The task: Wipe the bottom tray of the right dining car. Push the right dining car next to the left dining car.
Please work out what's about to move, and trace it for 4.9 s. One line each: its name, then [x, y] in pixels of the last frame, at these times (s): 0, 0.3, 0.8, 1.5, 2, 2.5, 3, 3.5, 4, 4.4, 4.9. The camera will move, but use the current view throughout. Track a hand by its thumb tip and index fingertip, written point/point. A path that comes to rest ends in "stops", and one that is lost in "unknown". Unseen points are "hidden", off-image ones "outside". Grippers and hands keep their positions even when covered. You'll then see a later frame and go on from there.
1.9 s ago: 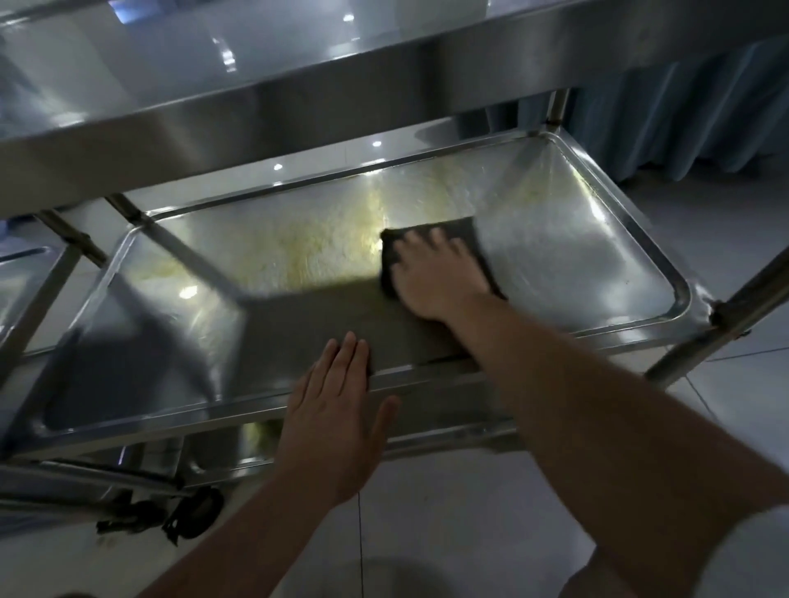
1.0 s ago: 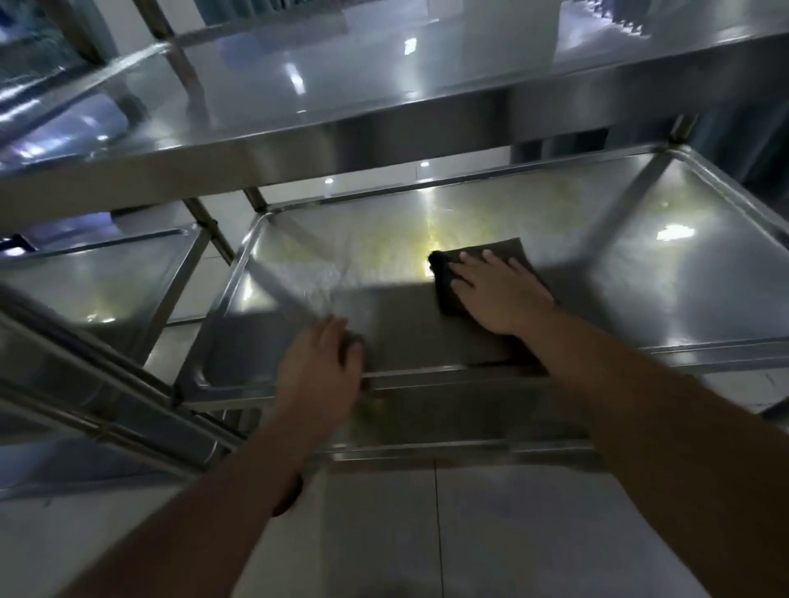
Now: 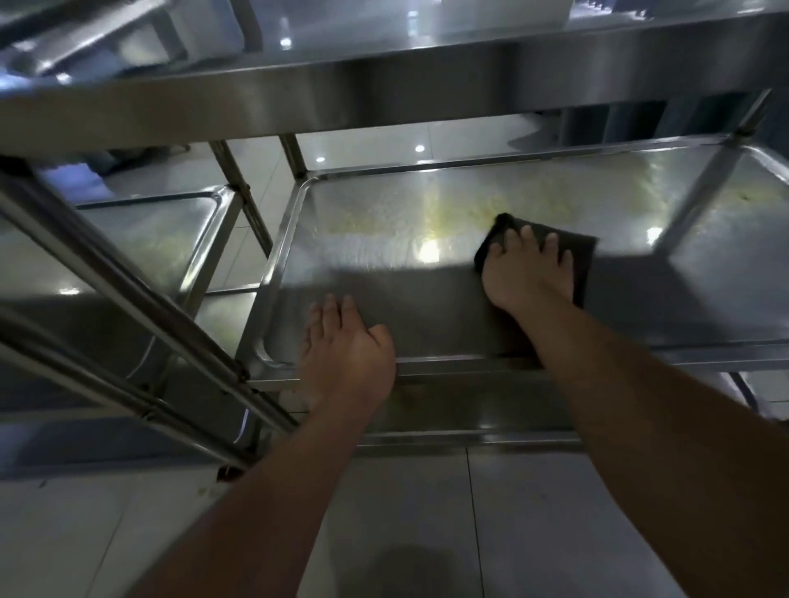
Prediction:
dark folded cleaning cloth: [536, 264] [384, 293] [492, 342] [564, 438] hidden hidden hidden hidden hidden hidden hidden
left hand: [367, 321]/[341, 292] [355, 316]/[323, 282] [366, 318]/[332, 290] [414, 395]/[394, 361] unknown
right hand: [498, 245]/[511, 229] [353, 303]/[340, 285] [456, 394]/[442, 323] [530, 425]/[599, 473] unknown

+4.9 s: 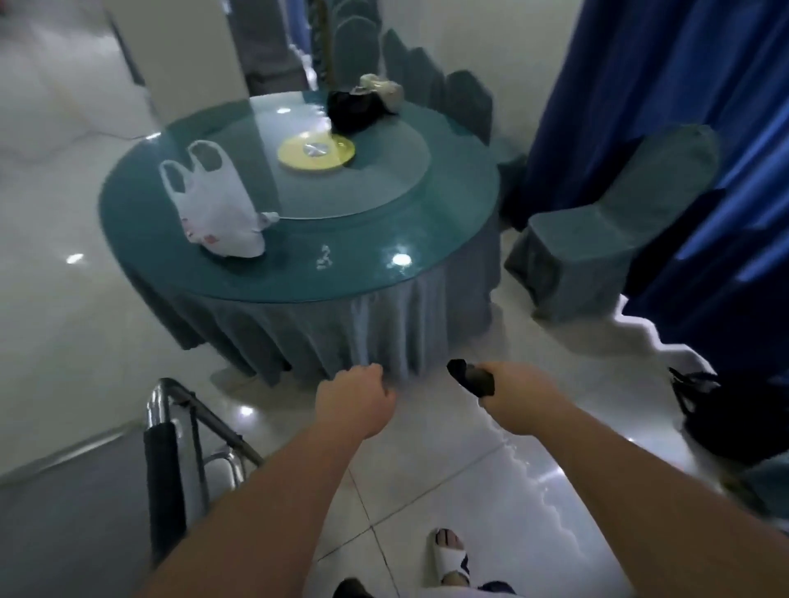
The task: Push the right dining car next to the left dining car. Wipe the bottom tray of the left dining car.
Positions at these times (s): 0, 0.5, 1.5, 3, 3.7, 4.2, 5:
dark folded cleaning cloth: [477, 380] [314, 317] outside outside [28, 401] [63, 413] [172, 470]
left hand: [389, 385]/[377, 380] [237, 358]/[222, 364] outside [34, 447]/[58, 473] [73, 377]/[93, 388] [114, 362]/[133, 370] [213, 427]/[239, 427]
right hand: [482, 395]/[479, 390] [332, 321]/[314, 322] [1, 376]/outside outside [20, 394]/[33, 400] [55, 405]/[71, 418] [168, 460]/[174, 482]

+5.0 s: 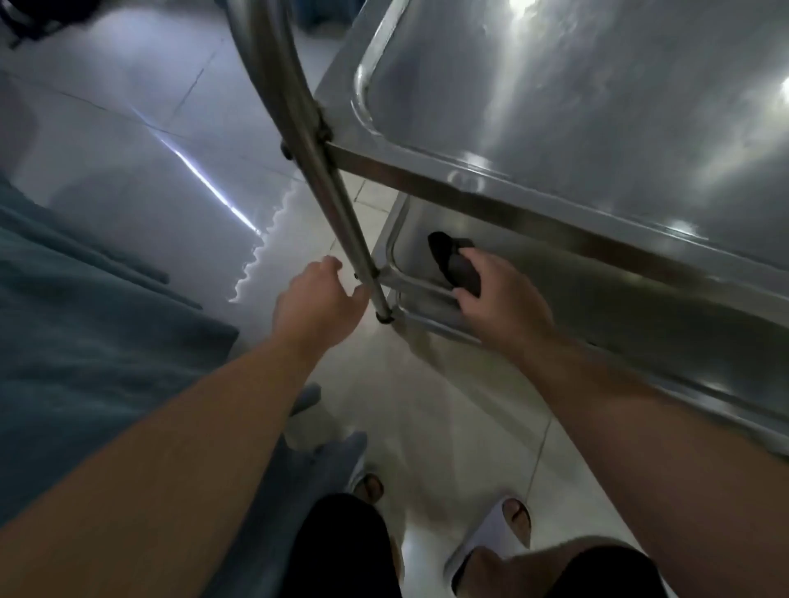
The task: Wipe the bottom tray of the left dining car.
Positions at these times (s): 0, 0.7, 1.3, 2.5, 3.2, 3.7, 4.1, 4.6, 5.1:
dark folded cleaning cloth: [460, 268] [427, 263] [448, 185] [459, 175] [429, 263] [534, 317] [604, 346] [710, 390] outside
left hand: [368, 282]/[342, 262] [368, 223]/[367, 232] [369, 223]/[370, 244] [370, 226]/[368, 250] [367, 225]/[365, 240] [376, 244]/[348, 242] [529, 326]/[528, 298] [612, 383]/[614, 326] [718, 432]/[727, 370]
right hand: [456, 288]/[466, 248] [393, 270]/[381, 248] [417, 181]/[425, 157] [436, 174]/[438, 149] [388, 275]/[380, 242] [497, 331]/[496, 293] [567, 356]/[568, 320] [669, 396]/[672, 360] [783, 442]/[780, 402]

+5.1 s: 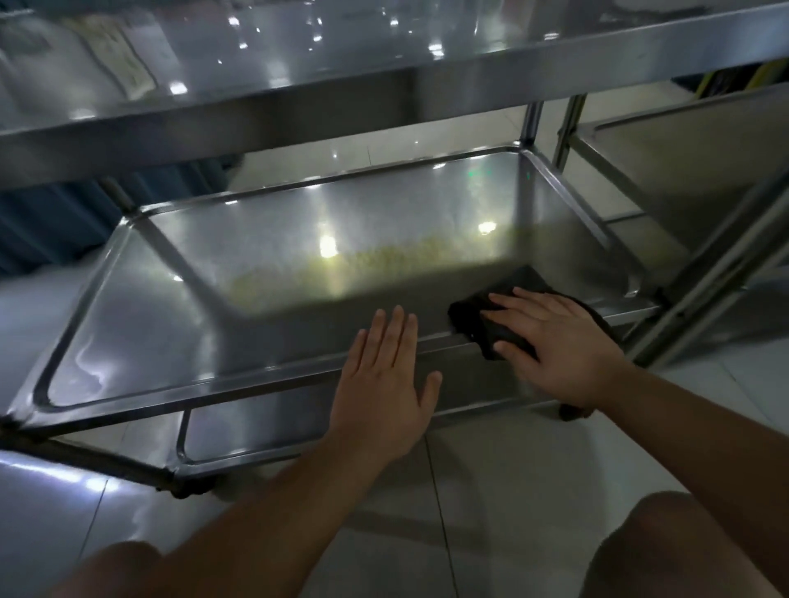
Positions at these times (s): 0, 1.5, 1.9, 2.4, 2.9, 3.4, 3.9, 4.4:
dark folded cleaning cloth: [525, 318] [474, 275] [589, 251] [438, 272] [408, 258] [449, 264] [310, 309] [239, 293]
left hand: [435, 369]/[408, 310] [445, 382]/[411, 329] [445, 383]/[413, 329] [444, 390]/[418, 324] [413, 378]/[403, 326] [200, 333]/[181, 322] [194, 336]/[175, 323] [190, 335]/[175, 318]
right hand: [498, 344]/[485, 314] [444, 286]/[433, 263] [549, 244]/[550, 224] [409, 284]/[394, 262] [370, 257]/[375, 237] [414, 267]/[423, 246] [286, 331]/[281, 304] [197, 305]/[205, 281]

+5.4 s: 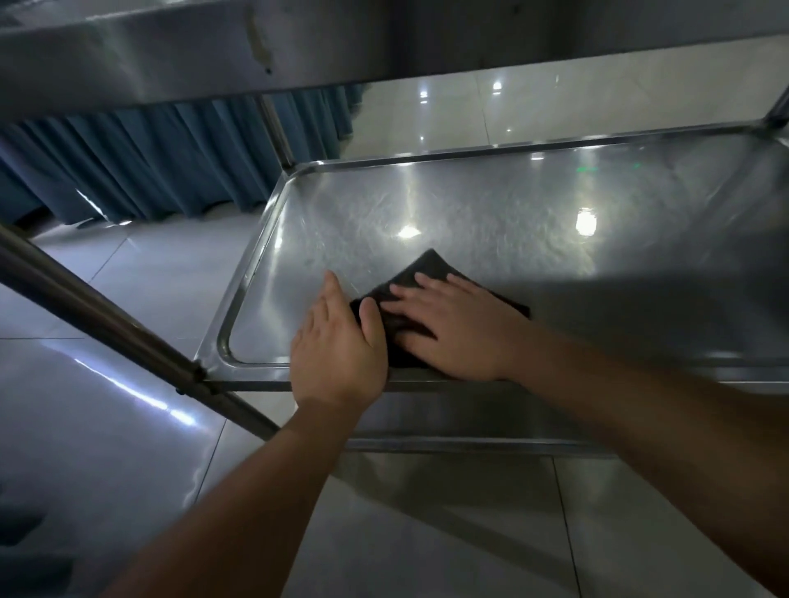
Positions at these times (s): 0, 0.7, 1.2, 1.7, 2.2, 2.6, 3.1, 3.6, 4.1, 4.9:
dark folded cleaning cloth: [432, 311] [491, 437] [476, 434] [412, 409] [354, 405] [372, 345] [345, 373] [338, 364] [325, 407] [402, 431]
left hand: [367, 300]/[329, 275] [380, 312]/[367, 327] [375, 381]/[374, 337] [326, 465]/[335, 460] [284, 409]/[272, 409] [277, 412]/[275, 430] [275, 410]/[272, 427] [278, 412]/[275, 428] [277, 413]/[275, 425] [306, 438]/[280, 430]
right hand: [394, 330]/[380, 298] [483, 482]/[435, 442] [451, 442]/[439, 417] [404, 420]/[404, 408] [332, 422]/[330, 400] [342, 351]/[356, 330] [322, 389]/[318, 364] [315, 377]/[312, 352] [293, 429]/[283, 411] [377, 461]/[366, 426]

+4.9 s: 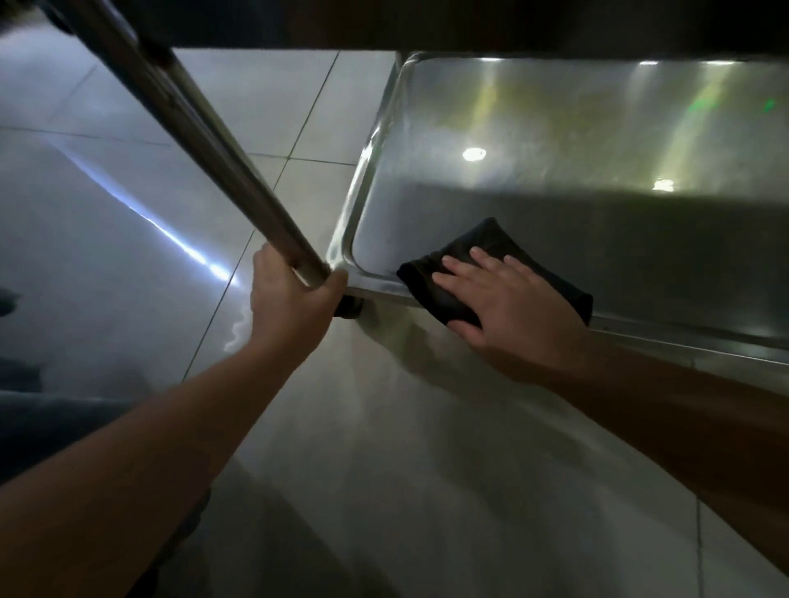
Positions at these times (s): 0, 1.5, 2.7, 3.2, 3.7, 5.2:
dark folded cleaning cloth: [493, 281] outside outside outside outside outside
left hand: [342, 268]/[306, 251] [758, 420]/outside outside outside outside [437, 269]/[407, 228]
right hand: [447, 317]/[435, 268] outside outside outside outside [753, 218]/[788, 197]

